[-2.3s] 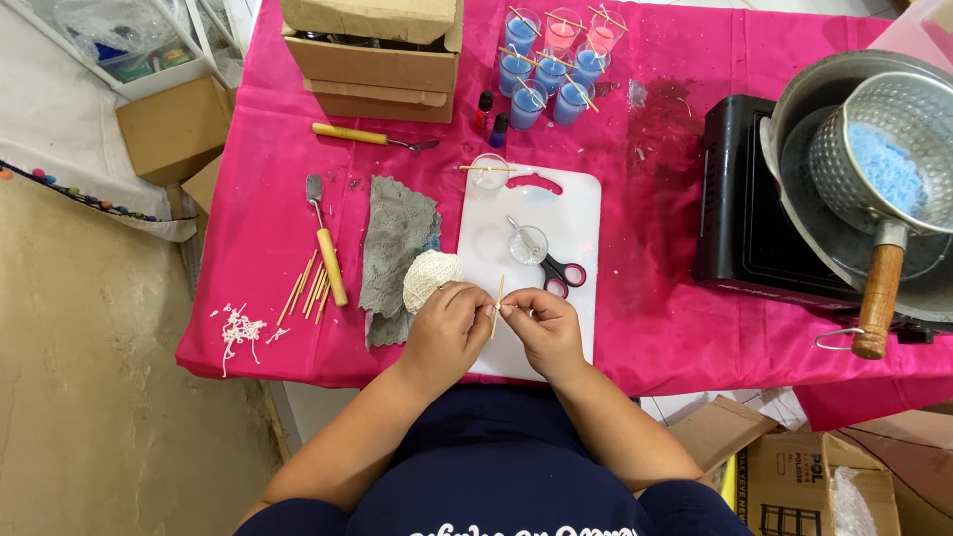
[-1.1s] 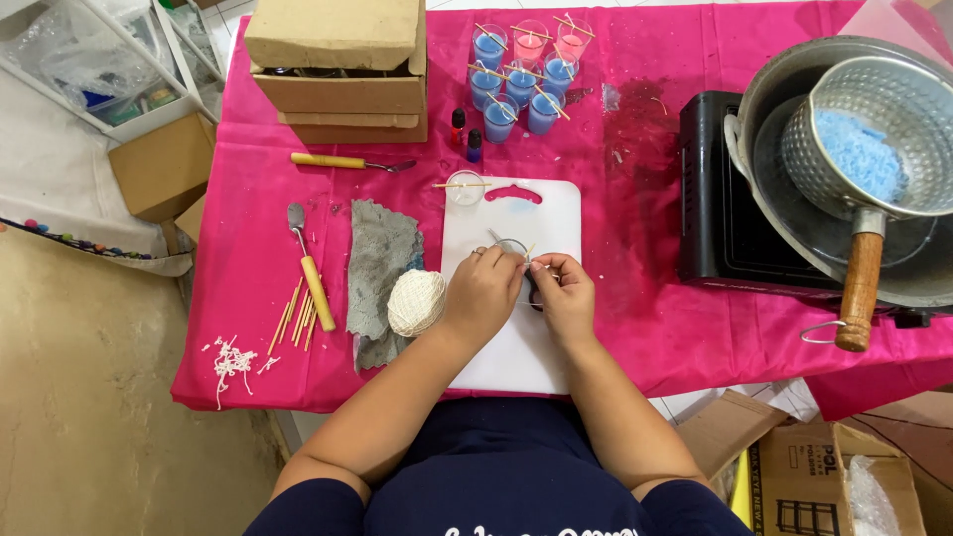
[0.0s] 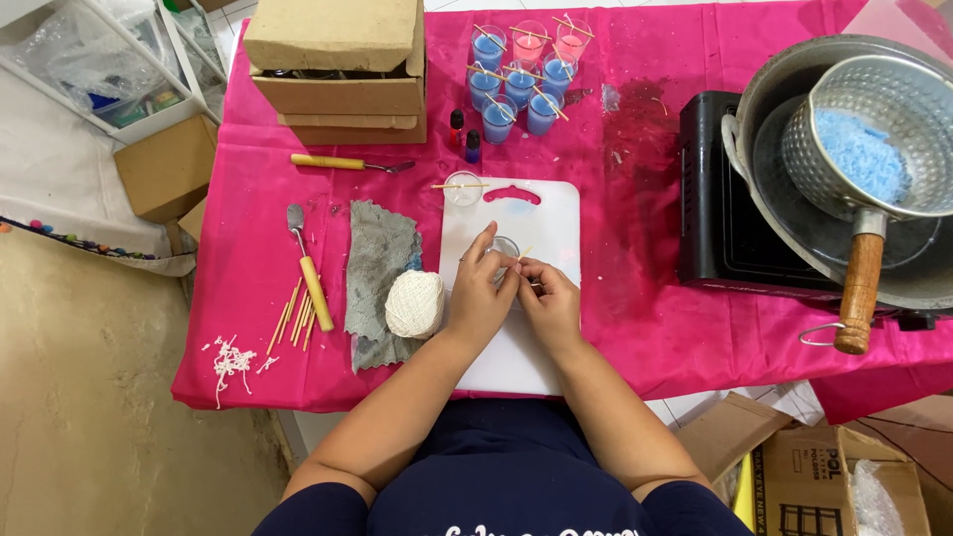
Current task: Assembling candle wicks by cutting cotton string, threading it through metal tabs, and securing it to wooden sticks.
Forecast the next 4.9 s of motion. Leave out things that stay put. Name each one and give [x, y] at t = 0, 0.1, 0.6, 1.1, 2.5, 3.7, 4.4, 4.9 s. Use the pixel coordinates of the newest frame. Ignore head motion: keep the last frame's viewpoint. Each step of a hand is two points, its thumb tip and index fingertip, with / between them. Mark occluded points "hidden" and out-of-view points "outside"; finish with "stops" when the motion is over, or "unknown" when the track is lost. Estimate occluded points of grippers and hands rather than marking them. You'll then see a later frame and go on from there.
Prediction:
wooden stick with cotton wick: [520, 270] [520, 269] [516, 266] [514, 277] [517, 277] [514, 291] [484, 324] [470, 321]
small clear glass: [503, 252] [503, 252] [493, 256] [499, 267] [501, 268] hidden [465, 263] [465, 263]
left hand: [514, 270]/[512, 267] [513, 268]/[511, 267] [499, 264]/[495, 261] [478, 258]/[473, 258] [481, 263]/[477, 262] [511, 292]/[508, 293] [488, 318]/[484, 323] [467, 302]/[469, 307]
right hand: [516, 272]/[520, 274] [516, 274]/[520, 276] [516, 273]/[518, 274] [523, 282]/[525, 281] [528, 278]/[528, 278] [516, 288]/[517, 286] [506, 298]/[509, 282] [536, 305]/[546, 279]

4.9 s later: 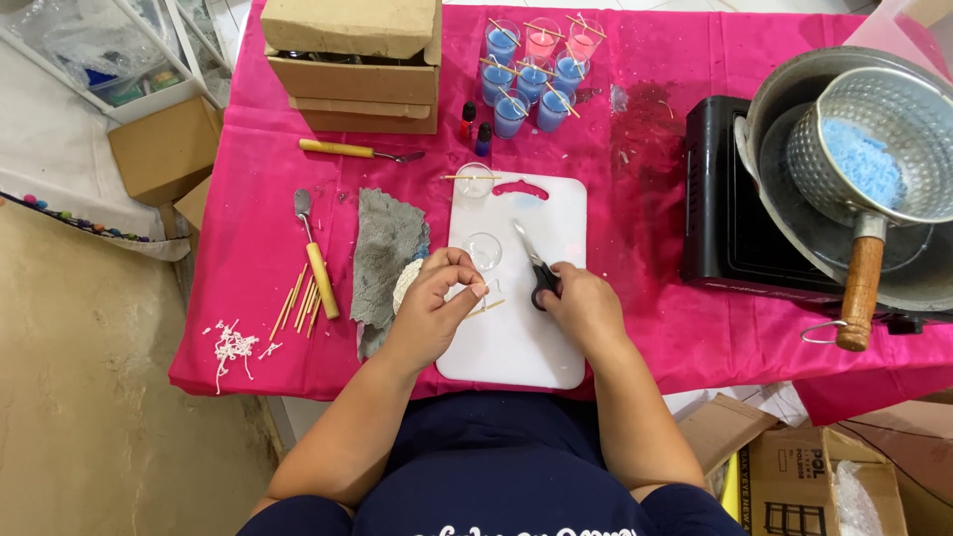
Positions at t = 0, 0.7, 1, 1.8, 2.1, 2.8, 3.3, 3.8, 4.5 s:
wooden stick with cotton wick: [484, 308] hidden hidden hidden hidden [497, 305] [505, 304] [499, 291] [511, 273]
black and red scissors: [541, 270] [526, 317] [529, 319] [523, 317] [524, 315] [538, 283] [531, 286] stops
left hand: [482, 289]/[483, 294] [464, 272]/[466, 278] [461, 270]/[460, 277] [472, 279]/[468, 286] [471, 280]/[470, 286] [462, 270]/[469, 275] [468, 271]/[473, 273] [451, 258]/[468, 265] [479, 278]/[489, 266]
right hand: [544, 297]/[554, 272] [530, 361]/[531, 322] [535, 364]/[534, 323] [530, 358]/[531, 322] [532, 354]/[532, 317] [560, 304]/[550, 286] [487, 320]/[488, 288] [494, 312]/[502, 306] [529, 288]/[529, 282]

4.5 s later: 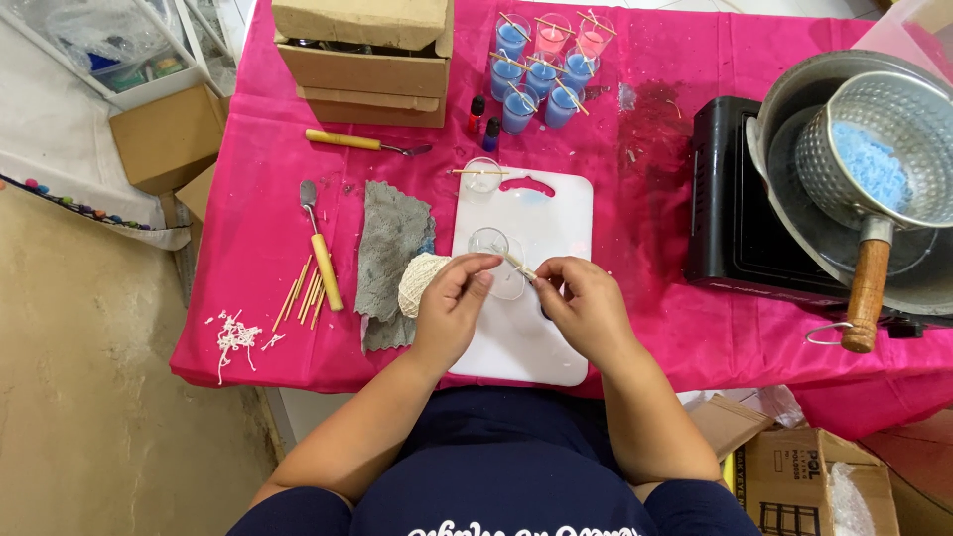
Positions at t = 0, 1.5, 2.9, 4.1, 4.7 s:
wooden stick with cotton wick: [520, 268] [490, 243] [488, 245] [574, 191] [570, 192]
small clear glass: [488, 246] [488, 246] [489, 246] [577, 193] [571, 196]
left hand: [489, 272]/[499, 260] [465, 266]/[456, 231] [463, 264]/[464, 223] [548, 253]/[548, 231] [497, 206]/[491, 162]
right hand: [537, 284]/[538, 277] [515, 244]/[511, 240] [488, 273]/[497, 212] [564, 219]/[605, 157] [558, 221]/[599, 155]

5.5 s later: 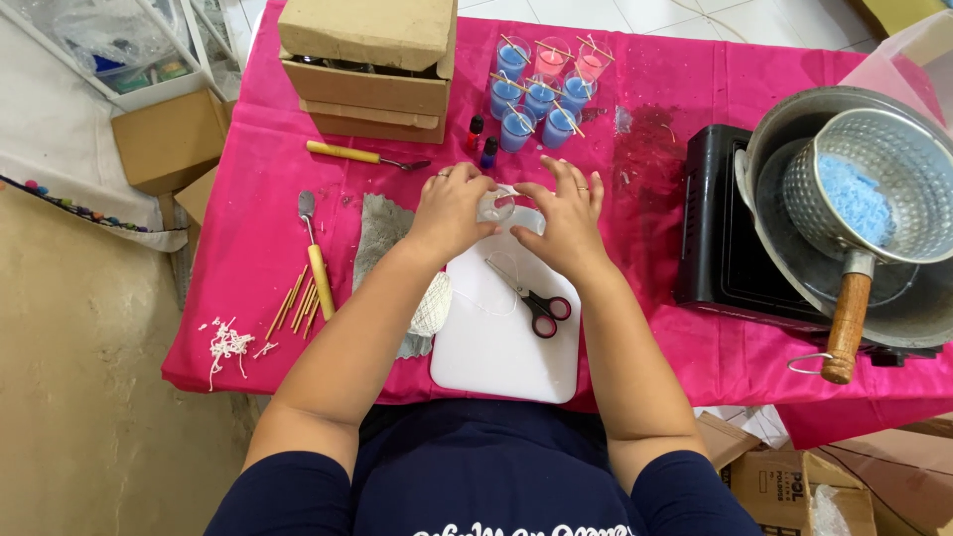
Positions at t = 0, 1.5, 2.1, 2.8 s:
left hand: [495, 229]/[493, 190] [489, 206]/[488, 200] [489, 193]/[494, 181] [443, 337]/[441, 268]
right hand: [514, 233]/[517, 190] [560, 232]/[573, 196] [572, 225]/[576, 203] [456, 326]/[451, 285]

